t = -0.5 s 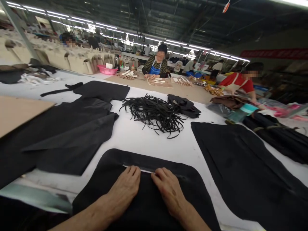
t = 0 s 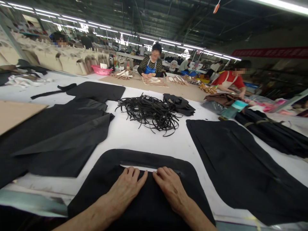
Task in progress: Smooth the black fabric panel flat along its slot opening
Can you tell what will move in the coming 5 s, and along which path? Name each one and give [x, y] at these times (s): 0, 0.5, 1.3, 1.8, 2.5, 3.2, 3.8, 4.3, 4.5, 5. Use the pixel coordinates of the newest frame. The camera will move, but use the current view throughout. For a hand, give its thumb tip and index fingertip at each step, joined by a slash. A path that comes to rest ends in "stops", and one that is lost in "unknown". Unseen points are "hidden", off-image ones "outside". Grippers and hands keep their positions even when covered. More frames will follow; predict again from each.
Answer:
black fabric panel with slot: [146, 198] [145, 198] [145, 195] [143, 192] [133, 190] stops
left hand: [134, 181]/[147, 171] [136, 177]/[151, 171] [119, 178]/[132, 170] [115, 179]/[126, 168] [93, 181]/[109, 169] [93, 179]/[107, 169] [92, 179]/[110, 166] [90, 180]/[110, 168] [90, 179]/[109, 168] [95, 175]/[107, 169]
right hand: [158, 180]/[153, 176] [176, 185]/[169, 178] [187, 186]/[176, 176] [187, 176]/[183, 170] [125, 177]/[116, 172] [119, 192]/[108, 167] [122, 191]/[110, 167] [153, 181]/[142, 172] [167, 182]/[154, 173] [173, 179]/[162, 175]

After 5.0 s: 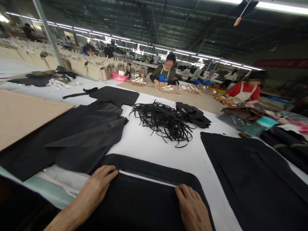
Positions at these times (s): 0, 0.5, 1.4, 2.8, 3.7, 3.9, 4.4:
left hand: [109, 177]/[120, 173] [119, 170]/[126, 171] [123, 171]/[128, 171] [123, 166]/[127, 170] [122, 166]/[125, 172] stops
right hand: [186, 198]/[174, 190] [157, 181]/[152, 186] [139, 172]/[136, 176] [140, 169]/[137, 174] [140, 171]/[136, 173] [140, 170]/[136, 173] [137, 171]/[136, 174]

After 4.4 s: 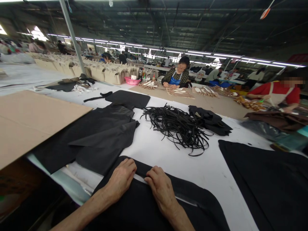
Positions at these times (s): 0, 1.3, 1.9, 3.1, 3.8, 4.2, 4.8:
right hand: [148, 177]/[146, 180] [155, 178]/[152, 183] stops

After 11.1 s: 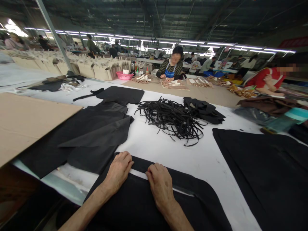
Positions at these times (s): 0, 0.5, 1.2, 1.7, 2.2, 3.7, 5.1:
black fabric panel with slot: [150, 201] [150, 200] [150, 201] [149, 201] [150, 202] [151, 190] [150, 204]
left hand: [132, 161]/[132, 165] [131, 160]/[133, 163] [135, 162]/[133, 162] [135, 162]/[133, 162] [132, 161]/[133, 162] [130, 161]/[136, 157] [131, 181]/[142, 174]
right hand: [151, 172]/[149, 176] [150, 173]/[149, 176] [150, 172]/[149, 176] [150, 172]/[149, 176] [151, 172]/[149, 175] [152, 181]/[148, 182] [158, 178]/[156, 181]

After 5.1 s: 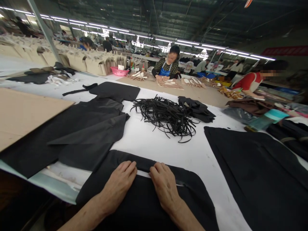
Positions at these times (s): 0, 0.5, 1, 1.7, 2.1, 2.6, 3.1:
left hand: [126, 177]/[137, 170] [127, 179]/[143, 170] [134, 180]/[144, 171] [146, 181]/[157, 173] [150, 184]/[161, 176] [159, 184]/[176, 176] [159, 186]/[179, 179]
right hand: [153, 173]/[151, 176] [165, 175]/[163, 178] [165, 172]/[163, 174] [175, 177]/[174, 178] [182, 177]/[182, 182] [187, 179]/[188, 181] [188, 178]/[189, 180]

